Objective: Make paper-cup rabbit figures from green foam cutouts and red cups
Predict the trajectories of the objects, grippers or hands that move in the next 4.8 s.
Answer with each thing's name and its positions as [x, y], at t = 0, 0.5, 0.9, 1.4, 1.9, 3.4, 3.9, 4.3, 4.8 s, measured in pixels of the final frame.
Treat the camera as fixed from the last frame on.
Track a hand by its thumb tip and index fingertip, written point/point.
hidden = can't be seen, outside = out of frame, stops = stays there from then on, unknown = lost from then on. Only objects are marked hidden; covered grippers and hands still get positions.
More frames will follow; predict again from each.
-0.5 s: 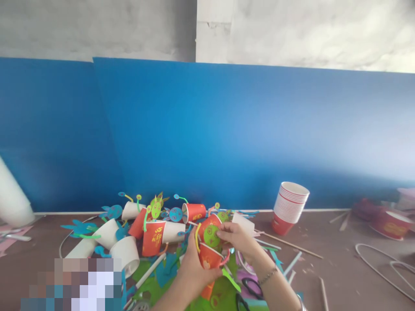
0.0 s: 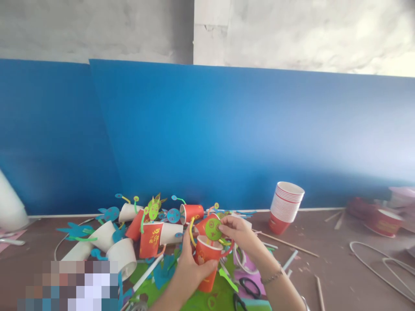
red paper cup figure with green face and yellow and red arms: [207, 262] [209, 263] [210, 264] [211, 265] [212, 266] [214, 268] [216, 276] [210, 280] [210, 286]
right hand: [216, 226]/[219, 229] [215, 228]/[220, 230] [217, 230]/[219, 229] [214, 233]/[218, 230] [215, 234]/[219, 229] [212, 235]/[214, 223] [212, 241]/[212, 223] [209, 248]/[205, 229] [206, 244]/[205, 228]

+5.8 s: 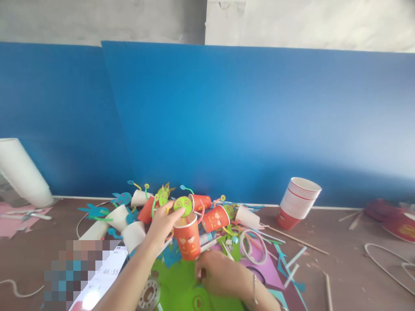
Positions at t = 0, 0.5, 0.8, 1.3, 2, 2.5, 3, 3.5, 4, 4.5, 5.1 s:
red paper cup figure with green face and yellow and red arms: [187, 236] [207, 279] [210, 281] [204, 283] [204, 279] [205, 278] [205, 278] [205, 278] [205, 278] [205, 278] [189, 262]
small green foam ear cutout: [197, 282] [220, 220] [215, 226] [212, 228] hidden hidden hidden hidden hidden hidden hidden
thin white roll of double-sided tape: [254, 246] [254, 248] [253, 248] [253, 250] [236, 241] hidden hidden hidden [234, 249] [241, 246] [251, 242]
left hand: [188, 207]/[187, 204] [217, 243]/[215, 245] [217, 245]/[216, 241] [211, 245]/[208, 244] [203, 238]/[204, 228] [210, 239]/[216, 218] [208, 227]/[208, 232] [202, 224]/[204, 232] [207, 221]/[207, 228] [209, 225]/[208, 217] [188, 258]/[203, 235]
right hand: [211, 283]/[198, 288] [219, 219]/[221, 223] [216, 227]/[217, 228] [233, 225]/[230, 231] [233, 225]/[232, 232] [219, 227]/[211, 226] [218, 230]/[208, 231] [214, 225]/[210, 236] [247, 239]/[244, 246] [223, 227]/[221, 230] [232, 244]/[220, 234]

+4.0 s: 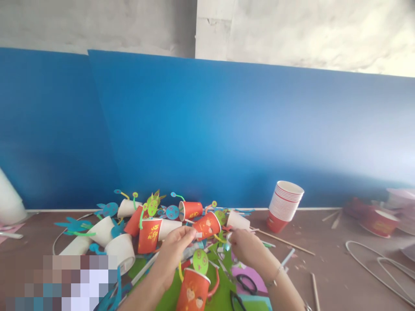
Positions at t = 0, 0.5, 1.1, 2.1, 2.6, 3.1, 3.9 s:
red paper cup figure with green face and yellow and red arms: [193, 289] [193, 289] [177, 275] [167, 267] [164, 249] stops
small green foam ear cutout: hidden hidden hidden hidden [203, 252] [200, 239] [199, 240]
thin white roll of double-sided tape: [225, 256] [231, 252] [240, 247] stops
left hand: [197, 228]/[197, 236] [199, 233]/[198, 224] [178, 270]/[194, 244] [185, 236]/[191, 225] [203, 257]/[202, 261] [200, 242]/[197, 248] [199, 239]/[195, 245]
right hand: [238, 245]/[235, 252] [213, 234]/[212, 237] [223, 251]/[211, 241] [216, 271]/[203, 255] [212, 248]/[206, 237] [205, 252]/[201, 256] [206, 246]/[204, 251]

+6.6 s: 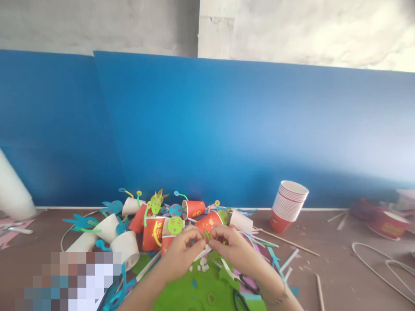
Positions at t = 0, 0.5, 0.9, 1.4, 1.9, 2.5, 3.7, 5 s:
right hand: [211, 242]/[214, 248] [210, 242]/[208, 244] [208, 238]/[207, 248] [208, 239]/[210, 252] [210, 241]/[211, 252] [212, 244]/[212, 255] [212, 242]/[213, 255] [220, 254]/[210, 265]

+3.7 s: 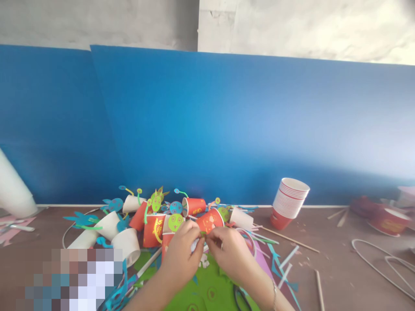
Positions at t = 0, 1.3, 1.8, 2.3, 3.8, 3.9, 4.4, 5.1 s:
red paper cup figure with green face and yellow and red arms: [167, 243] [167, 243] [167, 243] [173, 268] [196, 284] [197, 284] [200, 286] [177, 283]
small green foam ear cutout: [202, 234] [202, 237] [205, 240] [210, 227] [206, 232] [206, 232] [207, 232] [190, 226]
left hand: [201, 236]/[200, 246] [201, 238]/[195, 247] [200, 242]/[198, 247] [173, 225]/[179, 213] [199, 240]/[200, 225] [199, 240]/[200, 225] [199, 243]/[202, 234] [182, 235]/[187, 232]
right hand: [213, 240]/[214, 252] [221, 252]/[210, 262] [211, 240]/[208, 245] [211, 229]/[212, 232] [207, 231]/[209, 233] [206, 232]/[209, 232] [206, 237]/[207, 224] [219, 250]/[213, 255]

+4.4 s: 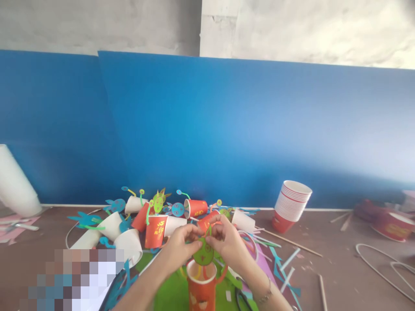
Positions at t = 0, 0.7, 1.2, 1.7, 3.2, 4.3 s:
red paper cup figure with green face and yellow and red arms: [202, 287] [179, 284] [178, 286] [187, 281] [192, 288] [192, 288]
small green foam ear cutout: [209, 233] [192, 227] [191, 228] [191, 226] hidden hidden
thin white roll of double-sided tape: [246, 245] [246, 245] [246, 245] [246, 245] [223, 252] [220, 252]
left hand: [201, 245]/[203, 235] [184, 236]/[188, 233] [189, 237]/[185, 242] [188, 235]/[191, 225] [212, 247]/[215, 231] [208, 238]/[207, 245]
right hand: [207, 238]/[209, 226] [221, 252]/[214, 257] [230, 256]/[220, 254] [223, 244]/[218, 249] [221, 238]/[218, 243] [212, 242]/[223, 252]

